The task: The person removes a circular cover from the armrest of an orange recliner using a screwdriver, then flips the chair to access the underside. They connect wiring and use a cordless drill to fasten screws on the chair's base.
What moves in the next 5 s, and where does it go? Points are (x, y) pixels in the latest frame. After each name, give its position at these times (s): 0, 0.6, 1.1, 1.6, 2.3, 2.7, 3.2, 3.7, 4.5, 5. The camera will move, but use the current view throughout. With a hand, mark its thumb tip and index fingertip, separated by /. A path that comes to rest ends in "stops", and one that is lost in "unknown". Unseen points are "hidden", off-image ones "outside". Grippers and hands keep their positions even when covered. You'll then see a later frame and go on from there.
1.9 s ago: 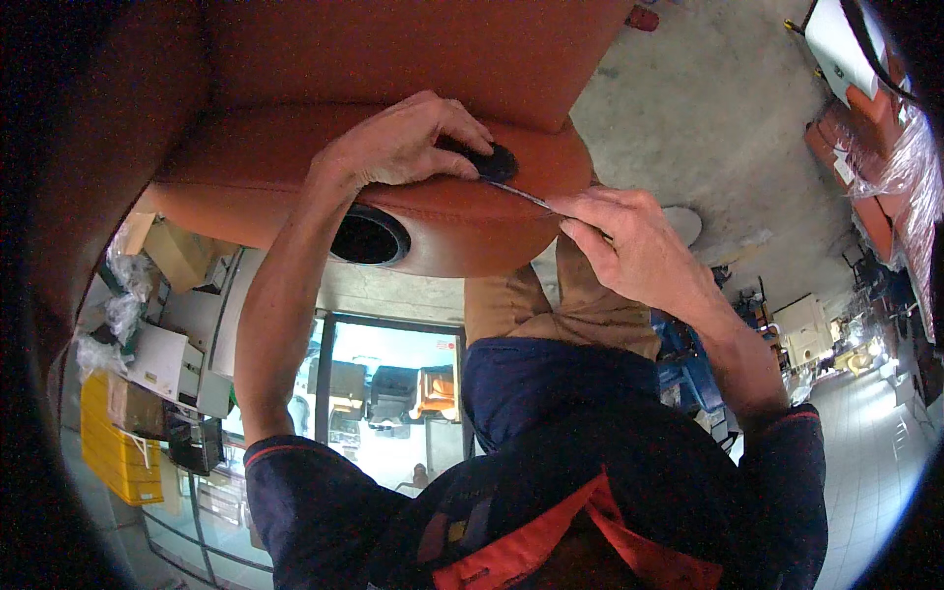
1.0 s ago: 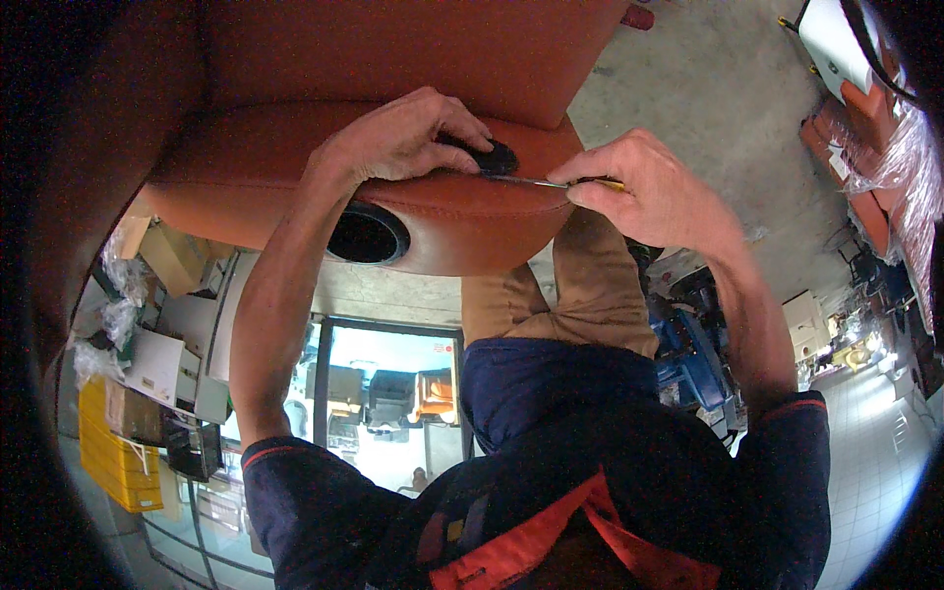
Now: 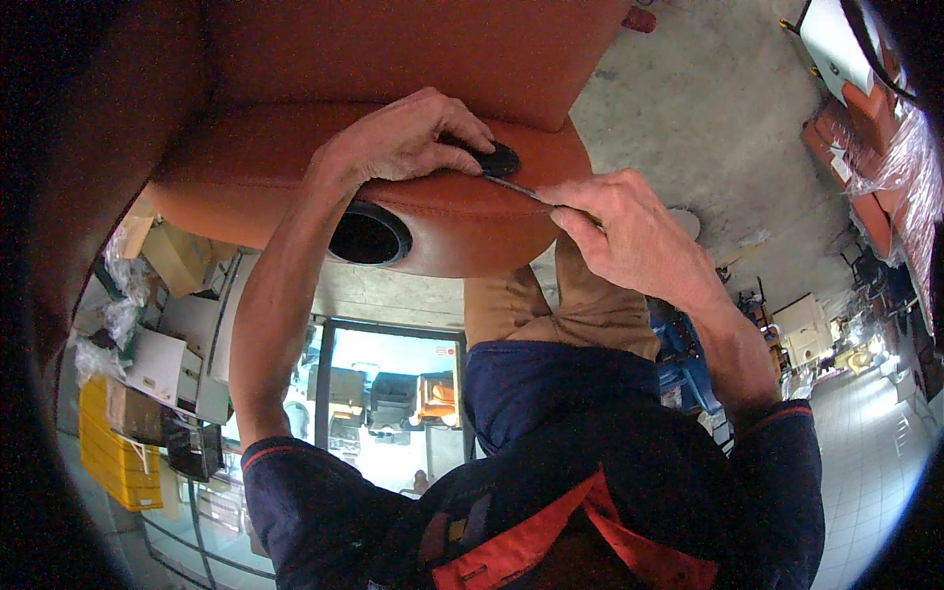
yellow and black screwdriver: (543, 199) (550, 193) (551, 184) (585, 225) (573, 201) (559, 198) (544, 184) (542, 179) stops
right hand: (563, 211)/(553, 204) (567, 197)/(553, 184) (572, 188)/(554, 183) (597, 236)/(588, 217) (587, 217)/(586, 213) (574, 222)/(571, 204) (564, 211)/(562, 201) (569, 206)/(568, 203) (568, 196)/(561, 186) (568, 192)/(561, 181)

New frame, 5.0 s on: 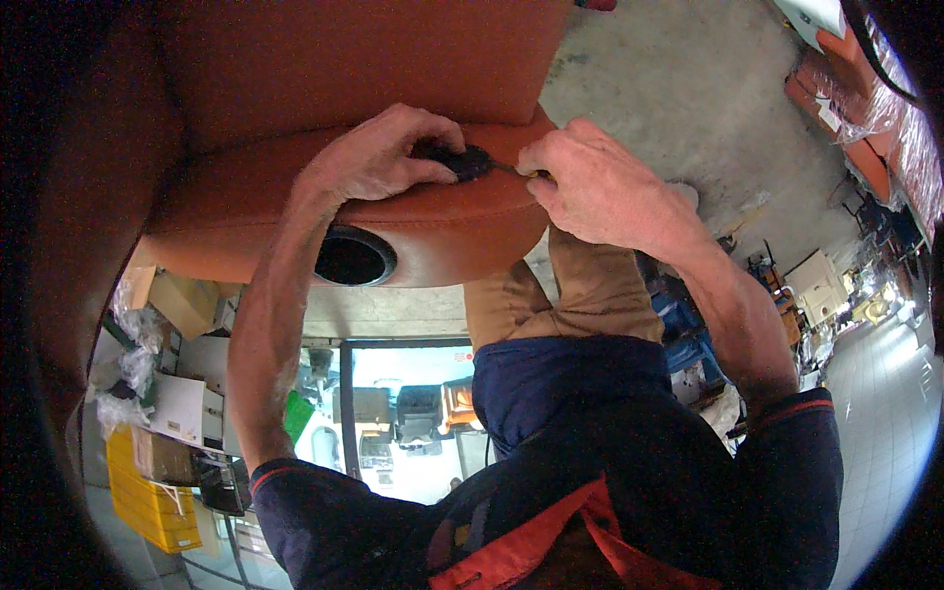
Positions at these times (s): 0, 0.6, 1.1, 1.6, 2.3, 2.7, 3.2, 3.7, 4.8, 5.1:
yellow and black screwdriver: (518, 171) (520, 238) (464, 234) (441, 215) (447, 207) (471, 211) (554, 200) (527, 193) (658, 181) (684, 167)
small black oval switch cover: (463, 162) (464, 159) (471, 156) (476, 155) (475, 157) (472, 159) (476, 155) (468, 156) (477, 92) (461, 94)
left hand: (440, 180)/(456, 150) (439, 144)/(455, 136) (434, 147)/(458, 137) (440, 151)/(462, 139) (446, 151)/(459, 139) (456, 154)/(458, 139) (466, 171)/(467, 138) (458, 175)/(466, 140) (472, 53)/outside (434, 194)/(400, 154)
right hand: (542, 184)/(535, 173) (558, 240)/(547, 218) (514, 222)/(507, 203) (504, 216)/(494, 196) (498, 197)/(491, 180) (521, 203)/(510, 187) (574, 204)/(566, 187) (535, 197)/(531, 180) (630, 179)/(627, 158) (668, 171)/(657, 158)

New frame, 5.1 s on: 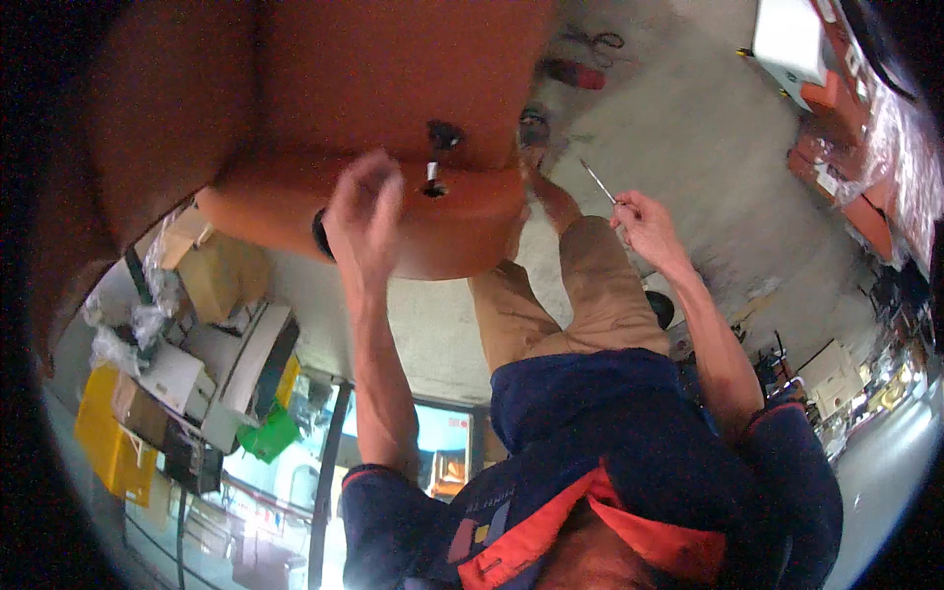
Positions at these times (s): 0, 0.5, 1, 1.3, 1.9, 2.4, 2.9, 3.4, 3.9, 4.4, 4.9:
yellow and black screwdriver: (608, 193) (737, 270) (850, 97) (841, 59) (846, 55) (850, 51) (850, 51) (848, 48) (822, 79) (472, 253) (388, 236)
left hand: (398, 181)/(385, 157) (508, 295)/(509, 289) (602, 317)/(595, 318) (700, 277)/(687, 282) (734, 270)/(724, 271) (671, 296)/(667, 293) (719, 287)/(712, 289) (727, 278)/(717, 281) (570, 280)/(561, 278) (367, 205)/(353, 210) (365, 206)/(360, 208)
right hand: (619, 214)/(613, 205) (727, 256)/(724, 260) (832, 92)/(836, 89) (832, 45)/(830, 44) (833, 44)/(834, 45) (835, 99)/(832, 101) (844, 56)/(843, 62) (832, 38)/(832, 50) (798, 61)/(791, 58) (489, 229)/(479, 203) (402, 221)/(400, 194)

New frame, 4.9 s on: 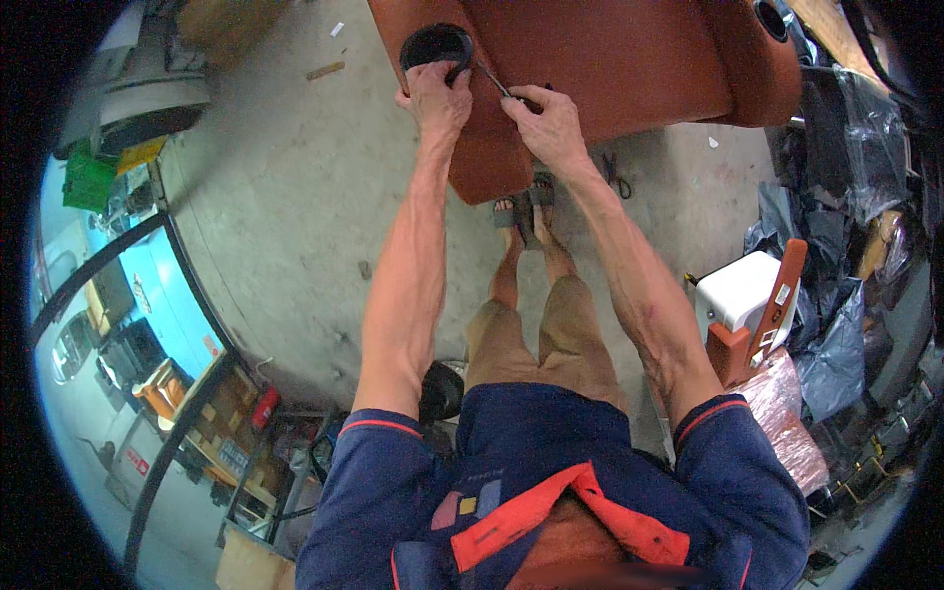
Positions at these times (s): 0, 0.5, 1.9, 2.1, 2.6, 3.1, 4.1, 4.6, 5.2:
yellow and black screwdriver: (507, 91) (508, 78) (516, 74) (517, 73) (506, 57) (509, 60) (516, 45) stops
right hand: (507, 101)/(513, 92) (515, 92)/(521, 86) (518, 94)/(519, 85) (518, 92)/(517, 85) (512, 81)/(515, 75) (512, 91)/(508, 76) (529, 84)/(513, 66) stops

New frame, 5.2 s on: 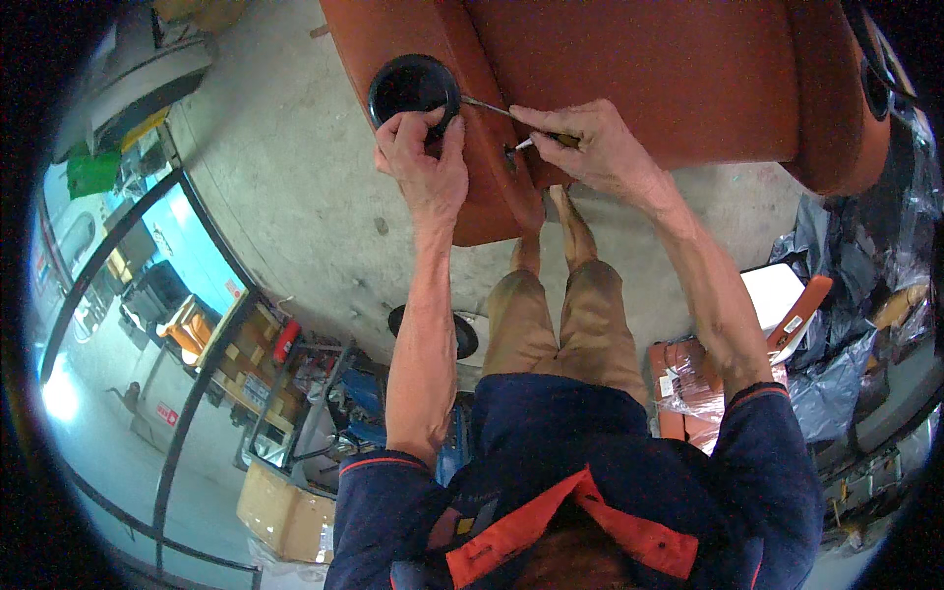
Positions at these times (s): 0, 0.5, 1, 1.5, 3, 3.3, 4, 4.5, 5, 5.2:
yellow and black screwdriver: (521, 118) (520, 117) (518, 119) (517, 117) (513, 86) (512, 85) (504, 83) (505, 81) (524, 137) (520, 139)
left hand: (458, 124)/(443, 118) (456, 119)/(440, 117) (453, 116)/(439, 119) (456, 117)/(440, 120) (461, 114)/(445, 120) (461, 116)/(445, 120) (464, 112)/(447, 118) (462, 114)/(448, 115) (400, 90)/(388, 55) (425, 113)/(408, 83)
right hand: (539, 138)/(516, 106) (537, 143)/(514, 109) (538, 140)/(515, 109) (538, 135)/(515, 109) (526, 96)/(507, 79) (523, 92)/(504, 76) (518, 94)/(497, 71) (515, 91)/(496, 71) (537, 155)/(529, 128) (535, 157)/(524, 131)

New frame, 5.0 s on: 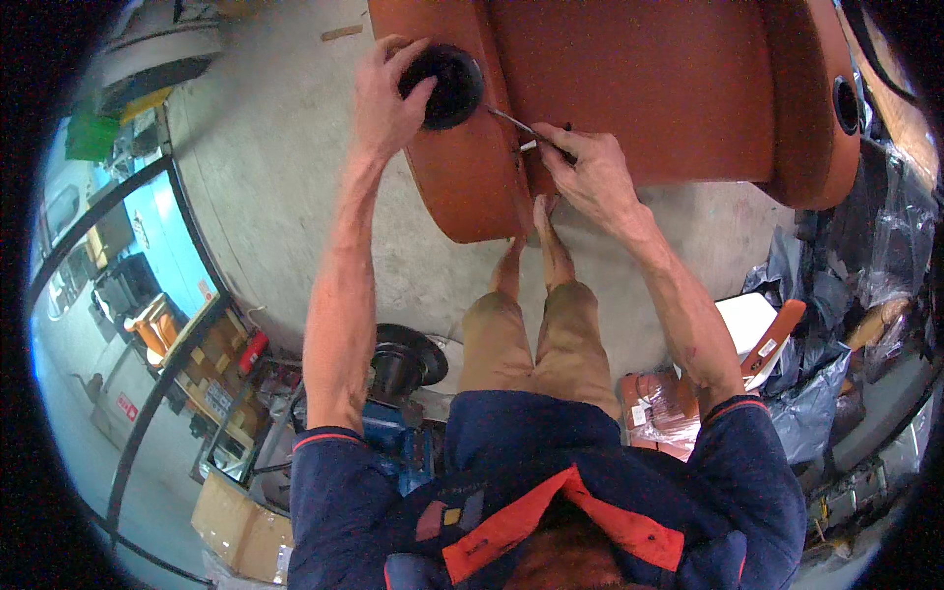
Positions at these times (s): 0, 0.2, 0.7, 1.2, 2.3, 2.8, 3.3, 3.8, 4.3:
yellow and black screwdriver: (534, 134) (531, 134) (519, 128) (527, 127) (550, 88) (522, 72) (520, 72) (520, 70) (515, 57)
left hand: (426, 78)/(422, 43) (446, 102)/(435, 72) (473, 118)/(457, 111) (475, 115)/(455, 111) (489, 92)/(467, 78) (490, 80)/(472, 79) stops
right hand: (546, 150)/(538, 127) (544, 150)/(535, 128) (532, 146)/(532, 130) (542, 143)/(530, 118) (567, 105)/(558, 84) (528, 81)/(515, 64) (529, 79)/(515, 61) (527, 78)/(512, 62) (517, 63)/(511, 56)

